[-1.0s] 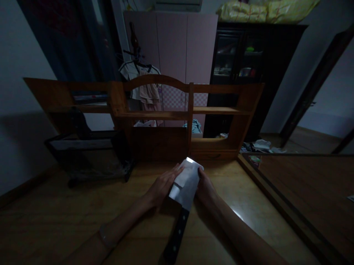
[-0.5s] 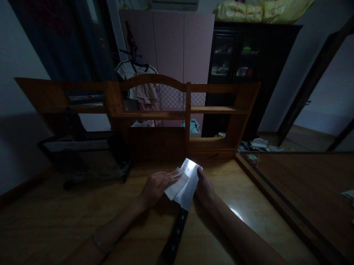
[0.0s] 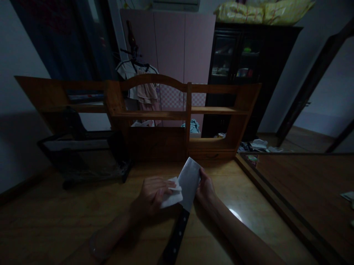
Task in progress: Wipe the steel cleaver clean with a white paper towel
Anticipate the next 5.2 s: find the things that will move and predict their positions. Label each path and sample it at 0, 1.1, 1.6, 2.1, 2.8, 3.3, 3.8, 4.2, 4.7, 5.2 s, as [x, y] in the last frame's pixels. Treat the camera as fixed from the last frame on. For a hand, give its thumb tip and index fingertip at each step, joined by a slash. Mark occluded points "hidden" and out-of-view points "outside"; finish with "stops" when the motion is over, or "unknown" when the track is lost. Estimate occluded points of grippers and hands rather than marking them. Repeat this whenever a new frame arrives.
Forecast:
steel cleaver with black handle: [187, 191] [185, 192] [184, 192] [184, 192] [183, 192] [179, 187] [173, 201] [175, 194] [180, 194] [181, 188]
white paper towel: [173, 193] [180, 179] [189, 187] [186, 205] [180, 187] [188, 203] [190, 189] [193, 168] [189, 173] [178, 202]
left hand: [165, 192]/[176, 194] [173, 180]/[185, 173] [184, 196]/[196, 184] [181, 207]/[197, 210] [172, 187]/[185, 185] [188, 203]/[193, 206] [193, 183]/[194, 184] [194, 168]/[194, 168] [185, 181]/[195, 172] [169, 211]/[184, 198]

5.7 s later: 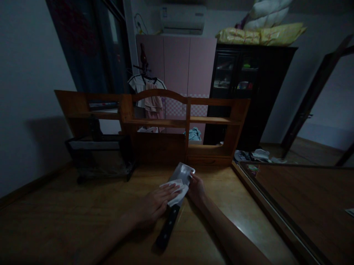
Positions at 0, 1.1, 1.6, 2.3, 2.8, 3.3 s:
steel cleaver with black handle: [179, 183] [179, 187] [180, 188] [181, 188] [183, 187] [190, 192]
white paper towel: [176, 191] [177, 214] [171, 230] [172, 228] [177, 219] [177, 239]
left hand: [169, 202]/[181, 191] [171, 242]/[184, 219] [162, 261]/[178, 238] [158, 252]/[174, 230] [174, 244]/[186, 219] [163, 259]/[178, 233]
right hand: [190, 172]/[186, 174] [188, 174]/[184, 173] [188, 174]/[186, 174] [189, 174]/[186, 175] [191, 172]/[187, 174] [200, 168]/[194, 175]

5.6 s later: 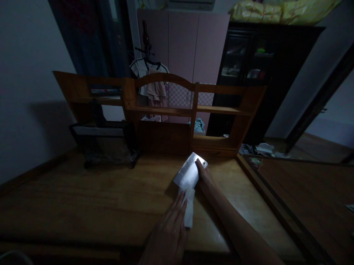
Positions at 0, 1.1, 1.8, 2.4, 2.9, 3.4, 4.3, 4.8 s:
steel cleaver with black handle: [189, 176] hidden [188, 179] [188, 179] [187, 179] [187, 180] [187, 180] [196, 180]
white paper towel: [188, 206] [180, 215] [183, 211] [182, 208] [184, 209] [180, 217] [182, 213] [186, 217]
left hand: [181, 223]/[190, 199] [175, 236]/[188, 211] [178, 232]/[189, 208] [180, 227]/[190, 203] [171, 224]/[188, 203] [173, 230]/[181, 210] [174, 225]/[184, 209] [176, 235]/[188, 221]

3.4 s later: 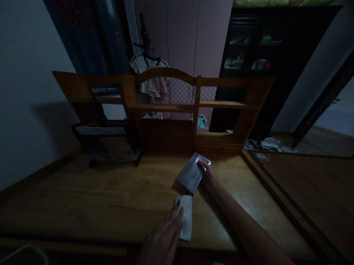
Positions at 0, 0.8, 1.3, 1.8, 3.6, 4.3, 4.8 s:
steel cleaver with black handle: [191, 177] [191, 177] [200, 177] hidden [206, 181] stops
white paper towel: [185, 216] [187, 211] [191, 215] [192, 216] [197, 206] [191, 210] [195, 208]
left hand: [178, 228]/[185, 208] [179, 224]/[189, 207] [182, 233]/[193, 219] [187, 233]/[196, 219] [202, 222]/[201, 199] [185, 225]/[202, 207] [180, 224]/[204, 202]
right hand: [199, 162]/[198, 162] [199, 161]/[198, 161] [217, 154]/[204, 159] unknown

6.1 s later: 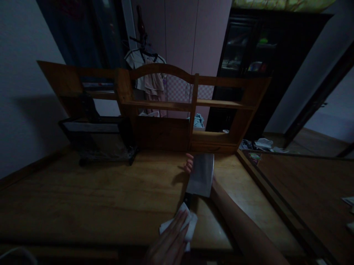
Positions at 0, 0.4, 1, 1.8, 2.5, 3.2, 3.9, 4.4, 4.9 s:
white paper towel: [182, 224] [177, 211] [186, 196] [182, 203] [177, 217] [180, 211] [185, 200] [176, 222] [166, 235]
left hand: [181, 241]/[194, 223] [174, 224]/[181, 204] [182, 201]/[184, 187] [181, 202]/[187, 196] [169, 225]/[181, 212] [175, 215]/[185, 203] [183, 203]/[189, 192] [174, 229]/[185, 214] [162, 248]/[175, 233]
right hand: [195, 158]/[189, 154] [201, 158]/[192, 151] stops

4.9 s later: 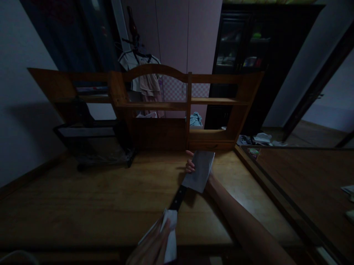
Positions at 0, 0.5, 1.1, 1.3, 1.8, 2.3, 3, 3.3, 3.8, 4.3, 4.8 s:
white paper towel: [166, 234] [180, 202] [177, 212] [173, 222] [176, 213] [183, 199] [171, 223] [176, 216] [182, 199] [176, 209] [178, 200]
left hand: [162, 247]/[174, 231] [181, 213]/[185, 192] [174, 223]/[179, 202] [169, 235]/[175, 212] [176, 230]/[183, 207] [182, 212]/[188, 192] [169, 239]/[179, 218] [175, 229]/[182, 207] [184, 207]/[190, 190] [172, 205]/[177, 196] [182, 196]/[183, 184]

